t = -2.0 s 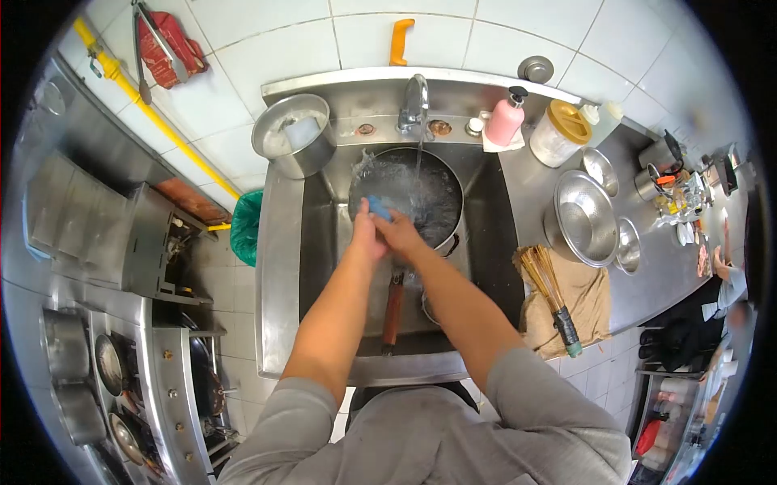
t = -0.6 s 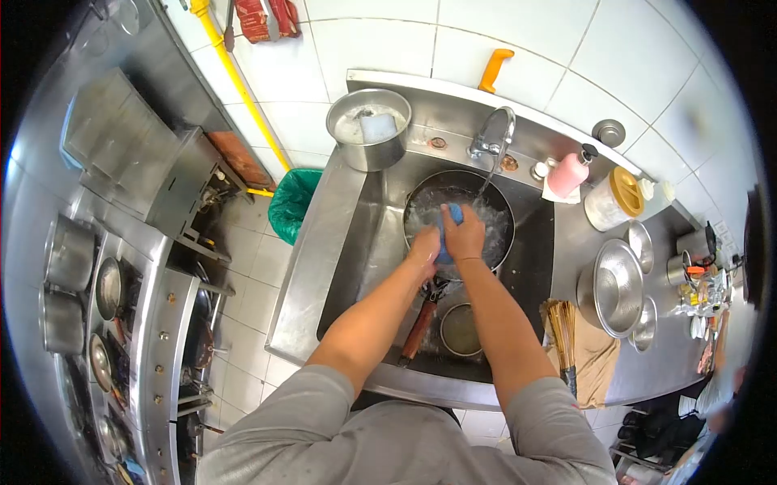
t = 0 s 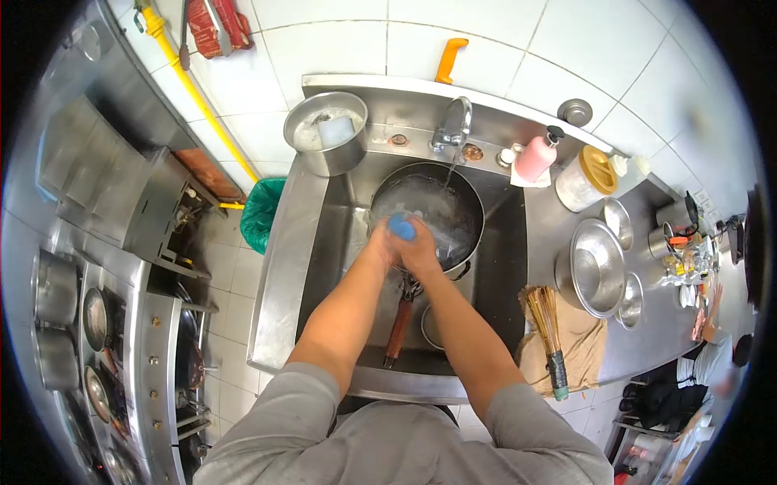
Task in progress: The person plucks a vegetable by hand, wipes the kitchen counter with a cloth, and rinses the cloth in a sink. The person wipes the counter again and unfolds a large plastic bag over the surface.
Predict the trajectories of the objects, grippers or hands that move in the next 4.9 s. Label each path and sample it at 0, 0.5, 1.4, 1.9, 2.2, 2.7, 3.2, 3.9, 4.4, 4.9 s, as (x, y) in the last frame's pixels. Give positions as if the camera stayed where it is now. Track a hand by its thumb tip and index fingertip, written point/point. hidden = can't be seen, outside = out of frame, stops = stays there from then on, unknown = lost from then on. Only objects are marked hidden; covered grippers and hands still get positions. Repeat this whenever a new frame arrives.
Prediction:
blue cloth: (402, 227) (441, 228) (424, 185) (413, 257) (466, 304) (474, 326) (404, 366) (503, 329) (559, 411) (492, 483)
left hand: (392, 212)/(411, 214) (432, 198)/(436, 200) (405, 178)/(415, 169) (399, 265)/(399, 232) (464, 302)/(491, 277) (476, 326)/(494, 328) (420, 366)/(432, 355) (518, 330)/(540, 298) (572, 442)/(601, 438) (385, 313)/(397, 325)
right hand: (391, 230)/(396, 224) (456, 216)/(478, 200) (440, 199)/(452, 184) (421, 262)/(438, 239) (442, 321)/(481, 291) (460, 339)/(503, 314) (430, 357)/(421, 339) (483, 336)/(475, 332) (541, 372)/(512, 361) (494, 473)/(485, 472)

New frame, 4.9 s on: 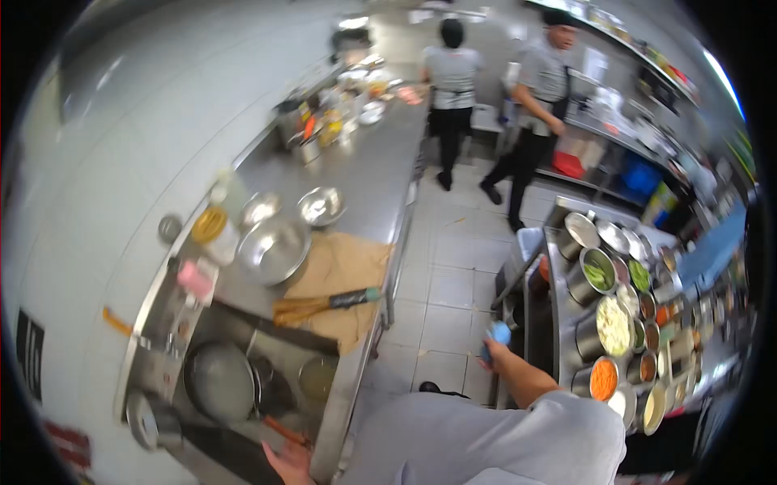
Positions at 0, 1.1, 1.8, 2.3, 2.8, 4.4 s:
blue cloth: (497, 337) hidden (467, 363) (503, 397) (518, 326) hidden
black wok with wooden handle: (222, 382) (223, 422) (224, 401) (225, 377) hidden hidden
left hand: (262, 437)/(283, 429) outside (285, 468)/(283, 465) (285, 437)/(272, 432) (367, 274)/(352, 262) unknown
right hand: (483, 338)/(482, 345) (468, 381)/(472, 379) (467, 375)/(478, 364) (492, 390)/(494, 391) (520, 322)/(530, 326) unknown

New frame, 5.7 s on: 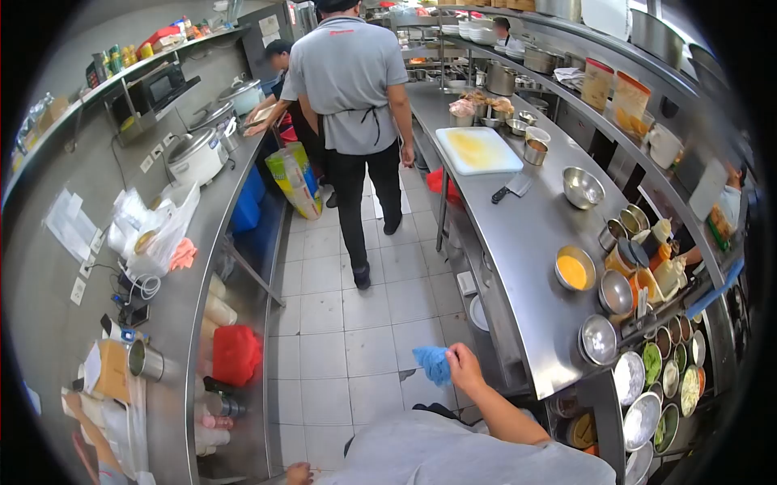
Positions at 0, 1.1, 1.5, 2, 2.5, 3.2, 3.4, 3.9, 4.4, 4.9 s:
blue cloth: (435, 363) (433, 265) (412, 164) (423, 100) (436, 119) (466, 90) (457, 90) (419, 93) (435, 111) (444, 130)
left hand: (310, 460)/(311, 459) (310, 217)/(310, 219) (312, 238)/(312, 241) (328, 193)/(327, 198) (342, 131)/(342, 133) (418, 86)/(415, 83) (417, 86)/(415, 82) (411, 81)/(408, 79) (371, 120)/(373, 122) (398, 87)/(402, 89)
right hand: (445, 351)/(449, 353) (429, 252)/(440, 259) (413, 149)/(412, 150) (427, 101)/(432, 92) (426, 116)/(438, 114) (461, 83)/(468, 82) (457, 81)/(461, 80) (409, 86)/(413, 84) (431, 104)/(438, 104) (452, 116)/(457, 120)

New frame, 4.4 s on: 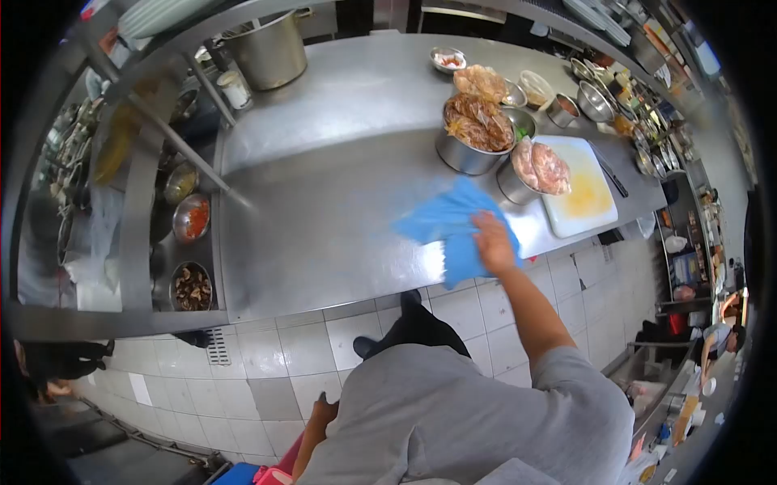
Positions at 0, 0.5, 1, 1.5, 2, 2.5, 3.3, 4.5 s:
blue cloth: (459, 229) (530, 222) (535, 228) stops
roll of plastic bags: hidden hidden hidden hidden hidden hidden (304, 310) (321, 311)
large translucent plastic bag: hidden hidden hidden hidden hidden hidden (321, 271) (360, 285)
left hand: (339, 397)/(321, 389) (309, 338)/(291, 321) unknown
right hand: (477, 232)/(475, 215) (557, 197)/(567, 193) (438, 257)/(444, 231) (440, 253)/(447, 230) (437, 251)/(443, 229) (438, 254)/(446, 229) (335, 289)/(346, 290) (355, 260)/(351, 256)

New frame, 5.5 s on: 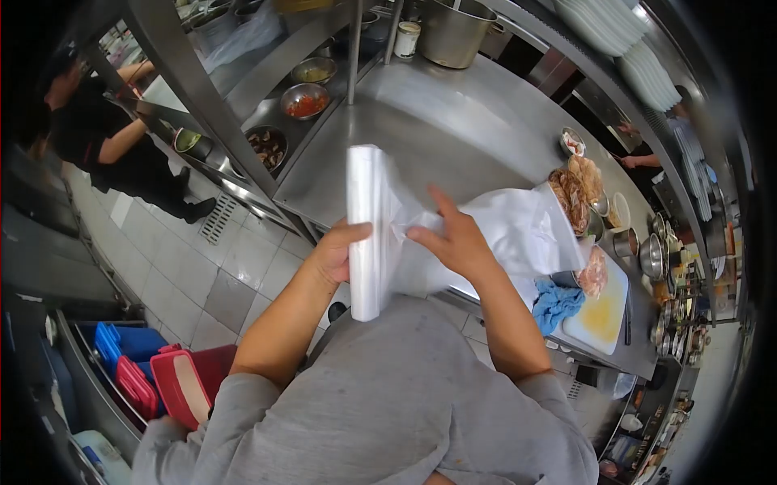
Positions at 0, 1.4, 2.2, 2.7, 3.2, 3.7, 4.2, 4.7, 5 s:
roll of plastic bags: (365, 233) (331, 241) hidden hidden hidden hidden hidden hidden hidden
large translucent plastic bag: (498, 240) (457, 234) (486, 295) (486, 294) (506, 266) (458, 244) (434, 240) (350, 221) (362, 229)
left hand: (366, 222)/(387, 209) (341, 215)/(345, 221) unknown
right hand: (413, 230)/(429, 198) (556, 215)/(572, 210) (518, 327)/(517, 339) (512, 326)/(516, 336) (526, 297)/(536, 294) (544, 259)/(546, 257) (526, 239)/(528, 231) (449, 238)/(449, 211) (401, 242)/(395, 233)

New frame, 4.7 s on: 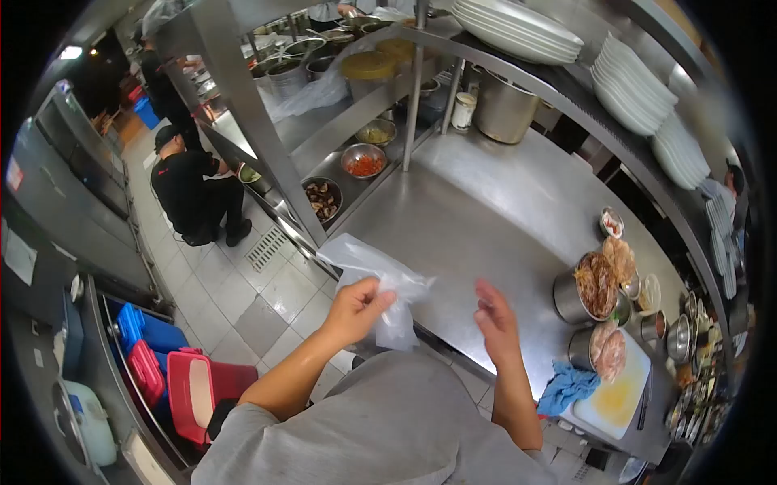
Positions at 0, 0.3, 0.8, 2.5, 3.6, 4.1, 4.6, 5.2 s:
large translucent plastic bag: (381, 286) (390, 295) (382, 304) (434, 295) (480, 289) (538, 311) (486, 282) (479, 269)
left hand: (392, 291)/(384, 297) (399, 314)/(383, 315) (263, 287)/(262, 292) (380, 348)/(409, 320) (341, 270)/(339, 236) (308, 189)/(302, 153) (336, 251)/(344, 252) (407, 285)/(395, 279)
right hand: (466, 314)/(471, 289) (422, 312)/(418, 302) (497, 278)/(499, 272) (498, 324)/(464, 314) (570, 341)/(573, 328) (644, 358)/(645, 351) (595, 364)/(594, 354) (577, 346)/(542, 325)

